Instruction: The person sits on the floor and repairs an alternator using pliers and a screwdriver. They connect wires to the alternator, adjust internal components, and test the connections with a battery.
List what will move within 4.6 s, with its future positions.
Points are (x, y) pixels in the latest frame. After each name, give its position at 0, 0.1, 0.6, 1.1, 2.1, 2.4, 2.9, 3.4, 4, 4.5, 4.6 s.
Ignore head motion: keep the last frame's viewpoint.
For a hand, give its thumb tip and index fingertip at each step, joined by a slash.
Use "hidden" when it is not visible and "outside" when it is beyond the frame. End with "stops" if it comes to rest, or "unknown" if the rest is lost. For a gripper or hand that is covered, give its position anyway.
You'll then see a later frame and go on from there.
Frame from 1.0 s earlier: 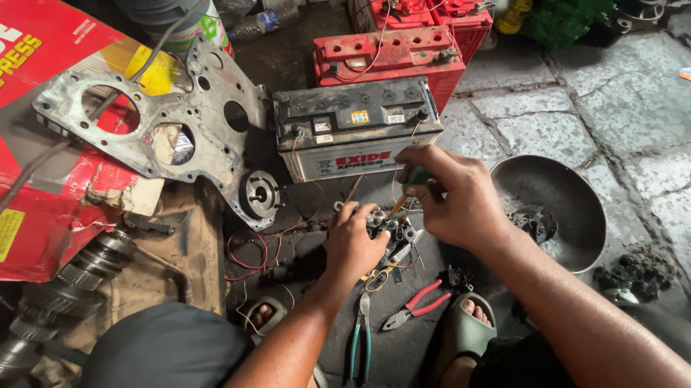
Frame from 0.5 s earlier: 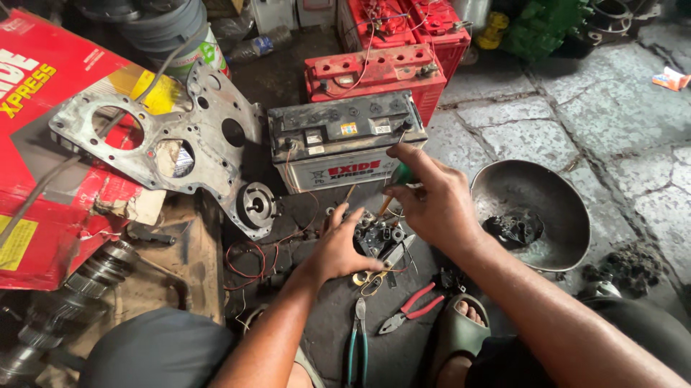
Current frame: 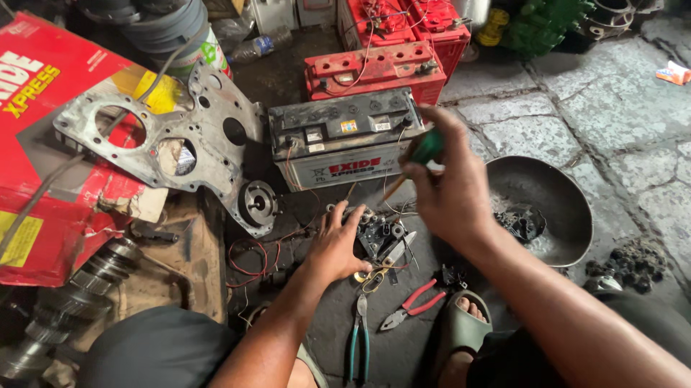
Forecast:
green-handled screwdriver: (410, 164) (411, 177) (394, 205) (384, 218) (397, 213) (386, 221) (398, 223) (407, 184) (388, 183) (377, 180) (374, 182)
left hand: (369, 272)/(360, 204) (369, 270)/(361, 203) (368, 271)/(362, 204) (369, 270)/(361, 204) (369, 271)/(360, 203) (369, 271)/(360, 204) (369, 268)/(359, 202) (380, 267)/(379, 208) (381, 266)/(380, 207) (371, 271)/(359, 200) (371, 270)/(359, 200)
right hand: (411, 166)/(423, 112) (415, 176)/(424, 120) (400, 209)/(394, 170) (385, 224)/(377, 190) (397, 218)/(396, 184) (400, 226)/(385, 202) (398, 213)/(397, 179) (416, 185)/(419, 151) (408, 189)/(403, 156) (390, 179)/(384, 140) (385, 179)/(385, 139)

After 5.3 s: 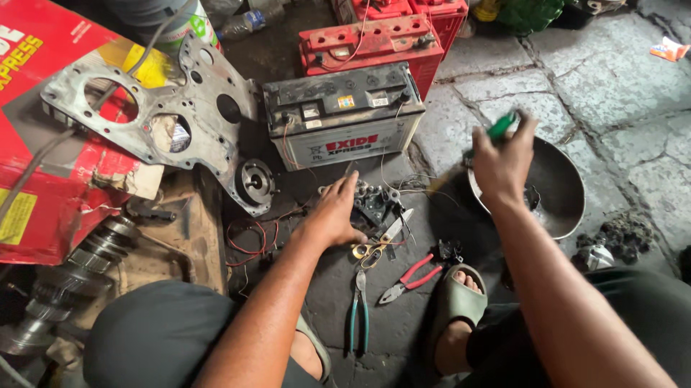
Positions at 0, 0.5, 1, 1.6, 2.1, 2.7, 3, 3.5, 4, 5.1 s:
green-handled screwdriver: (473, 151) (398, 300) (393, 310) stops
metal alternator: (370, 210) (359, 208) (357, 211) (357, 211) (356, 211) (357, 212) stops
thin pale battery lead wire: (382, 169) (382, 169) (370, 163) (346, 165) (339, 158) (359, 154) (380, 148) (380, 146) (378, 158) (375, 160)
thin brownish battery lead wire: (310, 171) (310, 171) (305, 164) (301, 168) (302, 168) (300, 159) stops
left hand: (368, 242)/(353, 166) (340, 219)/(327, 180) (341, 226)/(338, 227) (343, 223)/(330, 217) (340, 224)/(334, 207) (340, 214)/(342, 203) (343, 216)/(352, 206) (345, 211)/(351, 202) stops
right hand: (476, 128)/(516, 101) (399, 276)/(430, 265) (418, 183)/(418, 179) (372, 222)/(372, 213) (376, 222)/(372, 211) (378, 216)/(376, 209) (366, 227)/(368, 218) (365, 232)/(360, 216) (371, 232)/(362, 214) (372, 233)/(371, 216)

